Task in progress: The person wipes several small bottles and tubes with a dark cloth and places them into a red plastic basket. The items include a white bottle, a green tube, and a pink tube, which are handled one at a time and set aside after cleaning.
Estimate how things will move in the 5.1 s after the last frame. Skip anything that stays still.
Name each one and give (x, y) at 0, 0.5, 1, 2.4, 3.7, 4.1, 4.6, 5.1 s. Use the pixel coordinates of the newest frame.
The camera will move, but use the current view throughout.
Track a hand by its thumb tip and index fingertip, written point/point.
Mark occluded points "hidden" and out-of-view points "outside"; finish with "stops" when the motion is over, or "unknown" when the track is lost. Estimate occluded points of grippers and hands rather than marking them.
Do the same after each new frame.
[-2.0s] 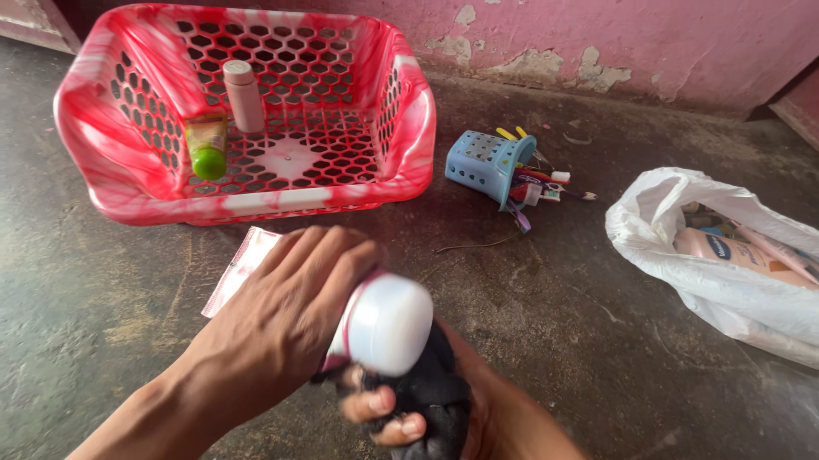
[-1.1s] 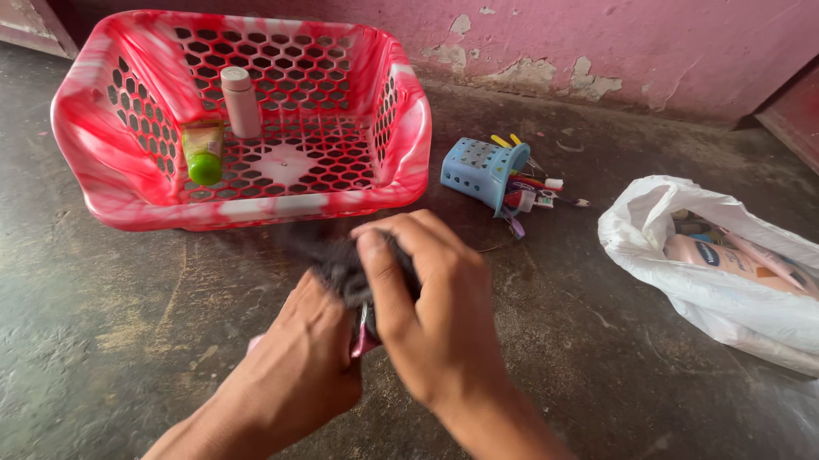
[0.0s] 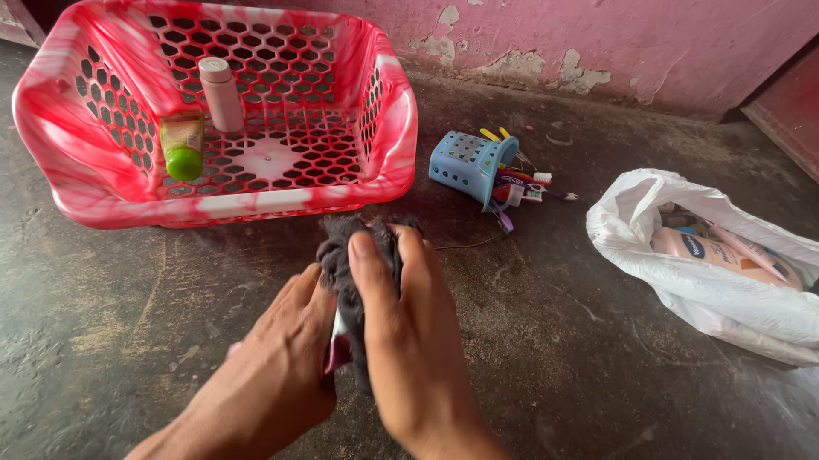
pink Pond's tube: (326, 339) (326, 350) (270, 285) (191, 155) (185, 153) (205, 150) (264, 156) (240, 166)
dark cloth: (348, 268) (415, 320) (339, 400) stops
left hand: (316, 361)/(343, 281) (328, 381)/(359, 282) (252, 222)/(268, 218) (111, 109)/(146, 135) (195, 187)/(175, 173) (224, 190)/(155, 131) (228, 178)/(231, 177) (226, 185)/(217, 172)
right hand: (371, 248)/(371, 249) (388, 249)/(370, 282) (365, 328)/(361, 333) (214, 161)/(210, 161) (227, 167)/(225, 151) (231, 156)/(225, 162) (281, 154)/(273, 150) (251, 176)/(256, 173)

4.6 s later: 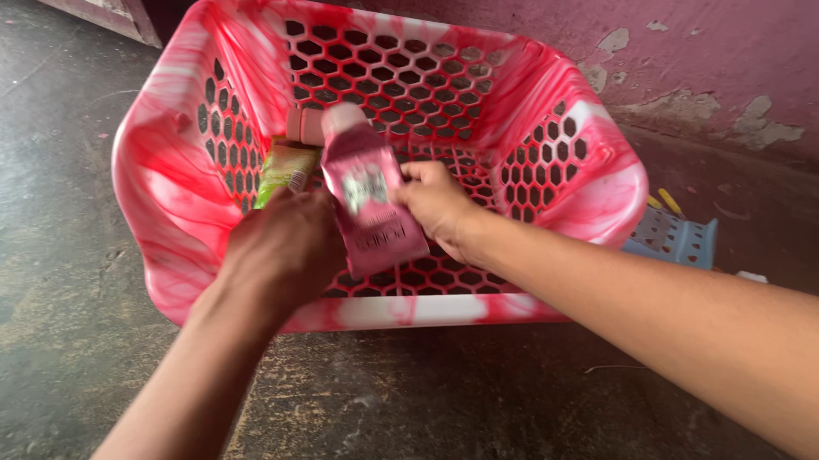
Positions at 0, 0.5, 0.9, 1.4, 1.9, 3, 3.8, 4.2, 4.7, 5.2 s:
pink Pond's tube: (367, 194) (339, 205) (343, 208) (344, 202) (344, 202) hidden hidden hidden hidden hidden
red toothbrush: (729, 267) (729, 267) (729, 267) (729, 267) (729, 267) (729, 267) (729, 267) (729, 267) (729, 267) (745, 256)
left hand: (330, 228)/(329, 222) (327, 236)/(315, 214) (325, 253)/(312, 234) (438, 354)/(448, 295) outside/(533, 458) (630, 391)/(648, 316) (621, 353)/(678, 297) (629, 344)/(677, 300) (636, 344)/(673, 304) (647, 361)/(701, 309)
right hand: (391, 196)/(378, 187) (345, 214)/(349, 209) (360, 234)/(396, 204) outside outside (651, 363)/(650, 323) (730, 327)/(731, 287) (677, 342)/(681, 288) (658, 294)/(659, 253) (769, 254)/(768, 250)

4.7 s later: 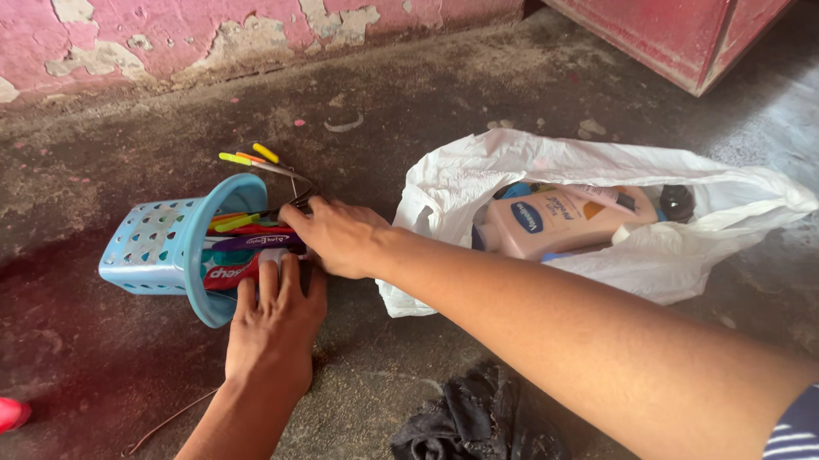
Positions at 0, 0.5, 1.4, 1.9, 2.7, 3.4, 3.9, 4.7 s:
dark cloth: (471, 422) (471, 422) (471, 422) (420, 407) (496, 395) stops
blue perforated toothbrush holder: (179, 248) (179, 248) (179, 248) (179, 248) (179, 248) (183, 243) (194, 176) (8, 109)
red toothbrush: (256, 226) (265, 213) outside outside (487, 421) stops
bunch of assorted toothbrushes: (253, 238) (253, 238) (253, 238) (253, 238) (253, 238) (242, 233) (267, 215) (232, 266)
left hand: (289, 334)/(314, 266) (289, 354)/(309, 269) (329, 453)/(330, 388) (360, 427)/(366, 397) (268, 297)/(209, 240) (219, 235)/(147, 231) (235, 234)/(106, 110) (99, 231)/(40, 103)
right hand: (312, 257)/(290, 216) (296, 193)/(302, 186) outside/(423, 400) (453, 375)/(435, 356) (369, 275)/(357, 263) (293, 284)/(250, 240) (301, 231)/(266, 195) (307, 245)/(277, 216)

